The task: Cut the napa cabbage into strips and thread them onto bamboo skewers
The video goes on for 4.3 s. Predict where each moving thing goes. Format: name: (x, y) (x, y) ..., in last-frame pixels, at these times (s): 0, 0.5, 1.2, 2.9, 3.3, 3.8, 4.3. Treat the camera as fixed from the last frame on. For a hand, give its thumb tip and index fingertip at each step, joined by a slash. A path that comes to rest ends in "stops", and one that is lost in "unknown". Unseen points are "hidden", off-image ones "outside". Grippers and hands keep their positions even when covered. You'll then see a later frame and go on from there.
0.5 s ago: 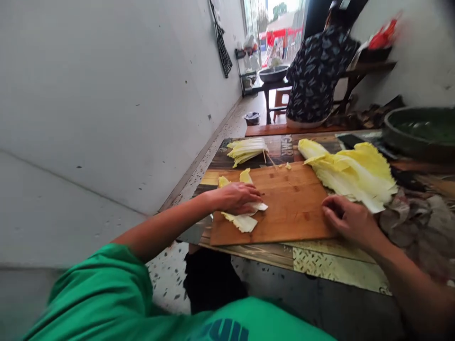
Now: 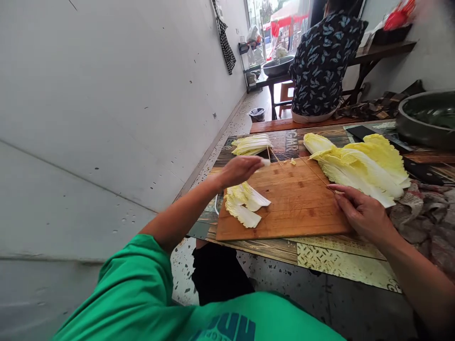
bamboo skewer: (318, 187) (344, 211) (335, 229) (333, 238) (320, 228) (324, 229) (339, 218)
wide napa cabbage strip: (256, 162) (312, 260) (296, 232) (303, 234) (315, 242) (328, 251) (339, 244)
left hand: (267, 166)/(259, 174) (321, 233)/(321, 252) (301, 214)/(299, 220) (314, 227)/(313, 235) (326, 233)/(327, 244) (327, 242)/(330, 238) (269, 200)/(274, 204)
right hand: (333, 195)/(327, 188) (315, 229)/(313, 229) (384, 264)/(353, 238) (398, 284)/(360, 251) (362, 256)/(339, 239) (364, 265)/(348, 250) (377, 256)/(364, 244)

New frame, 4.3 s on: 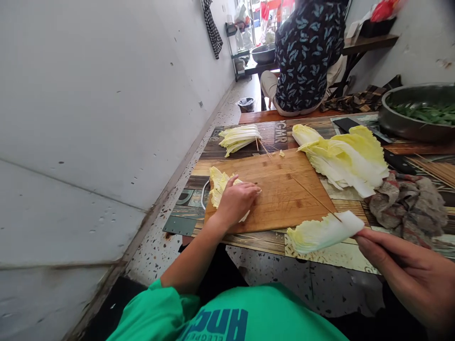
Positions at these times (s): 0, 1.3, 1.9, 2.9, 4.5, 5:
bamboo skewer: (326, 207) (322, 219) (325, 220) (325, 222) (329, 198) (328, 202)
wide napa cabbage strip: (325, 233) (329, 244) (332, 245) (334, 252) (334, 224) (334, 227)
napa cabbage strip: (243, 187) (272, 211) (271, 209) (278, 206) (316, 209) (317, 213)
napa cabbage strip: (222, 182) (222, 182) (222, 182) (222, 182) (222, 182) (237, 194)
left hand: (258, 193)/(262, 196) (280, 190)/(279, 196) (280, 190)/(278, 196) (288, 198)/(288, 203) (271, 183)/(273, 175) (239, 196)/(250, 198)
right hand: (359, 242)/(348, 231) (365, 250)/(348, 239) (369, 252)/(351, 240) (370, 256)/(351, 240) (360, 229)/(350, 224) unknown

